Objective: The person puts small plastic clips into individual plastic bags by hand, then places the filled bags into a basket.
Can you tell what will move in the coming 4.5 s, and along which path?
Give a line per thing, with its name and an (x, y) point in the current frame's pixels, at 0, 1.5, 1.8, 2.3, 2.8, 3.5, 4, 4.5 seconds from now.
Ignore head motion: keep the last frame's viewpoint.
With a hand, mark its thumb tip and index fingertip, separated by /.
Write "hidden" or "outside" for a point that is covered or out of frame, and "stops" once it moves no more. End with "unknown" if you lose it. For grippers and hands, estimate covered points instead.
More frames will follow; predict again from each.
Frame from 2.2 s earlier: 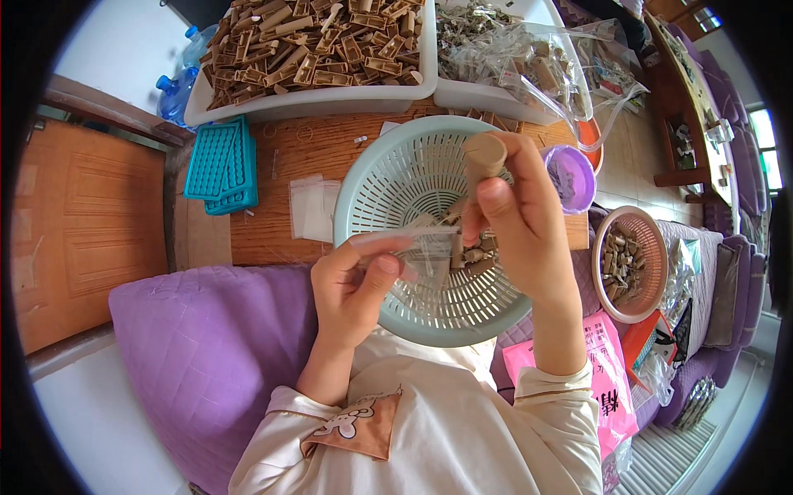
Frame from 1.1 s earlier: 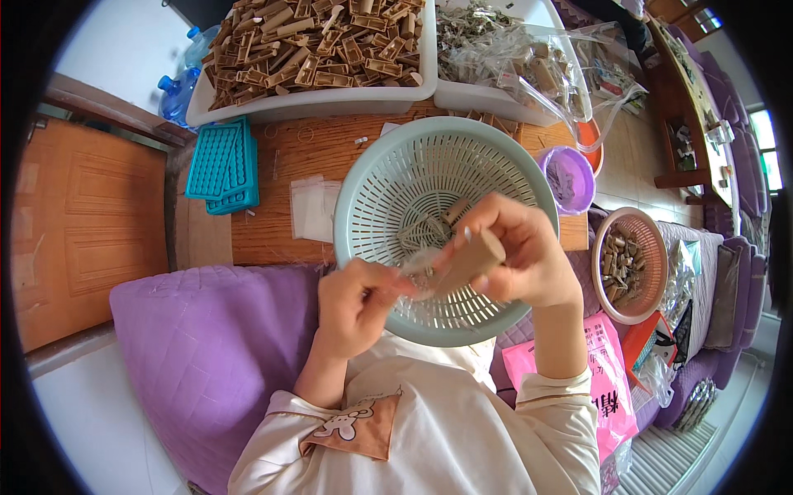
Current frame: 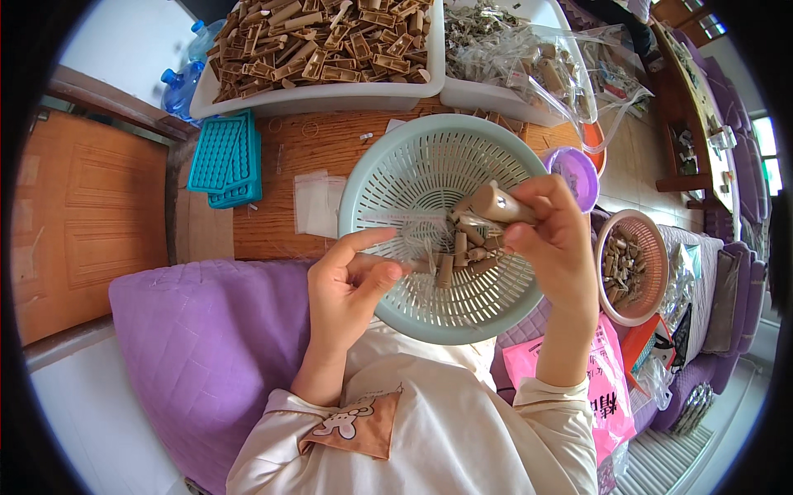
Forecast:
brown plastic clip with string: (501, 205) hidden hidden (442, 271) (455, 286) (470, 275) (488, 312) (592, 73)
small clear zip bag: (409, 241) (428, 293) (451, 264) (450, 263) (449, 270) (463, 258) (497, 302) (598, 64)
left hand: (402, 266)/(385, 235) (443, 304)/(438, 263) (445, 287)/(440, 250) (448, 285)/(440, 238) (441, 269)/(428, 238) (350, 202)/(352, 194) (472, 267)/(458, 264) (316, 198)/(309, 211)
right hand: (502, 234)/(503, 195) (449, 301)/(441, 278) (440, 298)/(443, 271) (464, 284)/(446, 234) (454, 259)/(437, 235) (477, 263)/(469, 234) (530, 256)/(515, 277) (640, 97)/(627, 77)

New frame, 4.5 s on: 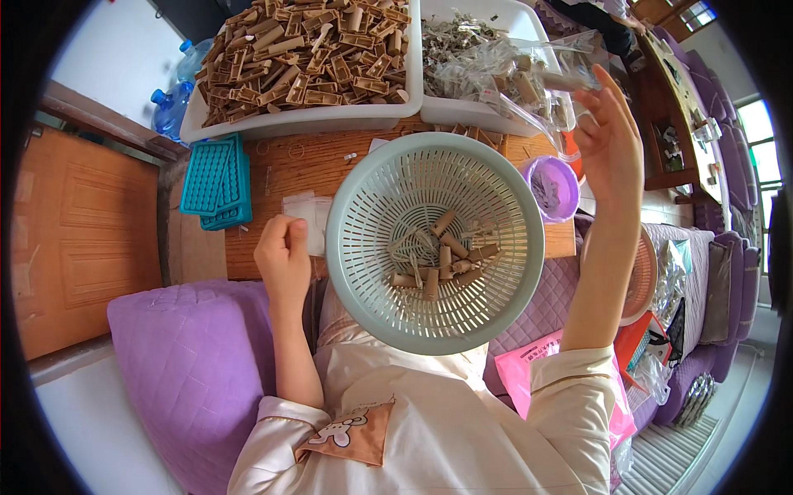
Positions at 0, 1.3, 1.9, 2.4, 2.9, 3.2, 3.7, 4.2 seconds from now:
brown plastic clip with string: hidden (451, 173) (446, 195) (459, 262) (416, 239) (406, 262) (408, 273) (488, 219)
small clear zip bag: hidden (329, 274) (440, 290) (408, 263) (438, 302) (432, 296) (435, 294) (397, 252)
left hand: (303, 219)/(298, 231) (343, 270)/(347, 230) (410, 300)/(405, 290) (378, 285)/(364, 280) (406, 307)/(396, 302) (405, 298)/(394, 291) (403, 303)/(395, 297) (384, 273)/(369, 253)
right hand: (613, 101)/(600, 82) (447, 190)/(440, 182) (433, 221)/(441, 193) (444, 291)/(442, 248) (424, 259)/(408, 226) (420, 267)/(402, 246) (426, 278)/(403, 260) (494, 238)/(496, 209)

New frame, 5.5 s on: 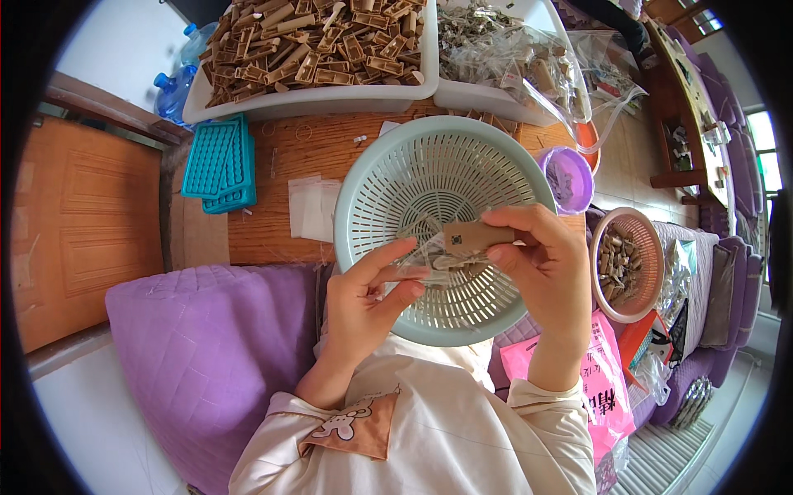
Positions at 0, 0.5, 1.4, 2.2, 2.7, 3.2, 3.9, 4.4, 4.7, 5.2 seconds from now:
brown plastic clip with string: (477, 238) (481, 249) (461, 274) (443, 264) (460, 258) (462, 239) (464, 243) (457, 250) (452, 250) (447, 243)
small clear zip bag: (430, 257) (429, 262) (434, 276) (443, 273) (457, 258) (460, 245) (461, 228) (457, 238) (450, 238) (449, 237)
left hand: (421, 285)/(407, 241) (430, 291)/(414, 243) (444, 306)/(433, 252) (445, 288)/(451, 260) (468, 283)/(473, 245) (470, 259)/(477, 220) (453, 236)/(467, 194) (452, 245)/(454, 197) (451, 244)/(441, 185) (441, 253)/(421, 192)
right hand: (490, 252)/(489, 217) (494, 263)/(493, 230) (478, 283)/(470, 254) (450, 298)/(451, 252) (468, 285)/(466, 246) (467, 260)/(465, 235) (470, 269)/(490, 193) (459, 275)/(466, 212) (459, 262)/(472, 194) (467, 246)/(452, 222)

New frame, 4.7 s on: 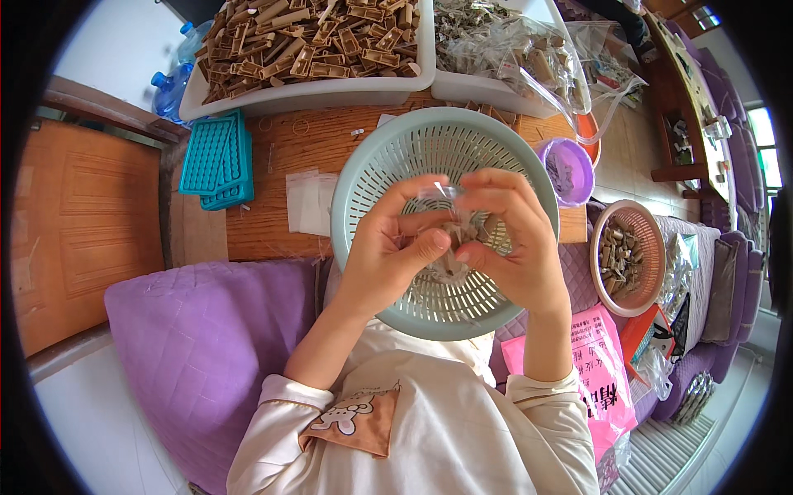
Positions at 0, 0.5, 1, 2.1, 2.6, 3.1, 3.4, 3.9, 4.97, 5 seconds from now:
brown plastic clip with string: (449, 241) (443, 234) (439, 236) (446, 248) (455, 261) (465, 274) (508, 300) (605, 111) hidden hidden
small clear zip bag: (446, 229) (446, 228) (442, 229) (446, 239) (453, 250) (462, 261) (509, 292) (606, 107) hidden hidden
left hand: (448, 234)/(437, 175) (437, 244)/(416, 183) (438, 242)/(424, 195) (440, 247)/(430, 221) (435, 228)/(446, 210) (391, 208)/(398, 204) (476, 263)/(459, 258) (350, 203)/(346, 211) (290, 209)/(282, 209) (289, 210)/(281, 209)
right hand: (456, 254)/(468, 183) (464, 237)/(449, 213) (456, 227)/(447, 228) (452, 225)/(436, 213) (447, 244)/(443, 220) (484, 250)/(472, 231) (533, 246)/(513, 262) (615, 89)/(620, 100) (459, 231)/(461, 216) (457, 225)/(459, 211)

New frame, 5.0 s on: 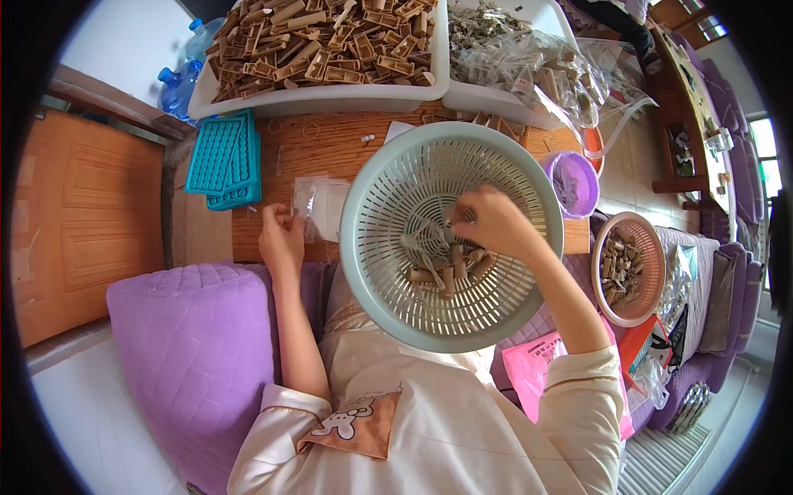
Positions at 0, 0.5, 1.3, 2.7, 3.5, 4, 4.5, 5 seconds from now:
brown plastic clip with string: (461, 217) (500, 178) (544, 162) (524, 249) (489, 273) (458, 274) (459, 268) hidden
small clear zip bag: (312, 202) (310, 207) (291, 215) (458, 247) (458, 286) (462, 260) (459, 257) (446, 304)
left hand: (296, 214)/(288, 212) (298, 217)/(291, 219) (308, 239)/(299, 210) (438, 274)/(431, 236) (471, 301)/(462, 260) (466, 277)/(449, 236) (462, 278)/(436, 232) (417, 215)/(418, 210)
right hand: (465, 234)/(467, 220) (501, 178)/(487, 172) (563, 165)/(527, 148) (519, 266)/(544, 242) (484, 280)/(489, 267) (461, 300)/(468, 261) (471, 260)/(461, 242) (462, 303)/(456, 284)

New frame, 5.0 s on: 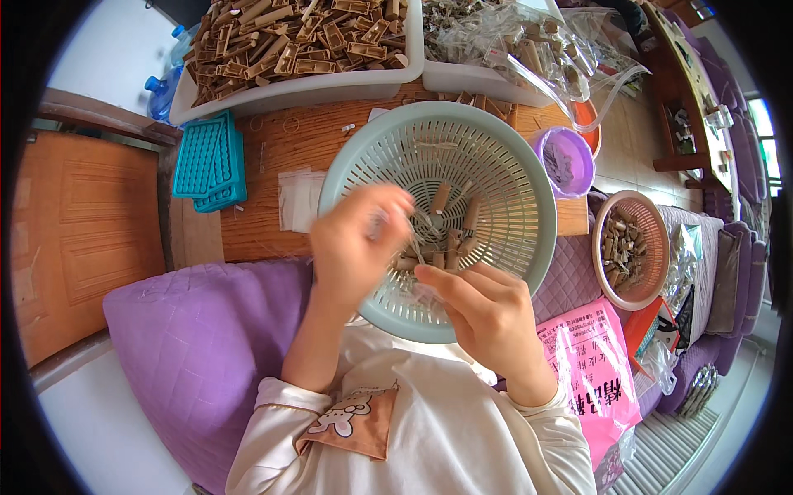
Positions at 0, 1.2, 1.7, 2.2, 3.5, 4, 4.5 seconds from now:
brown plastic clip with string: hidden (462, 312) (597, 169) hidden hidden hidden hidden
small clear zip bag: (428, 295) (469, 304) (601, 165) hidden hidden hidden hidden
brown plastic clip with string: hidden hidden hidden hidden (535, 195) (570, 241) (497, 267)
left hand: (390, 202)/(391, 196) (443, 269)/(436, 265) (52, 154)/(133, 139) (108, 117)/(103, 110) (452, 257)/(457, 242) (439, 304)/(438, 284) (416, 261)/(414, 254)
right hand: (445, 293)/(436, 273) (508, 277)/(466, 267) (640, 136)/(626, 146) (530, 124)/(526, 98) (574, 201)/(517, 230) (517, 267)/(541, 222) (471, 282)/(477, 248)

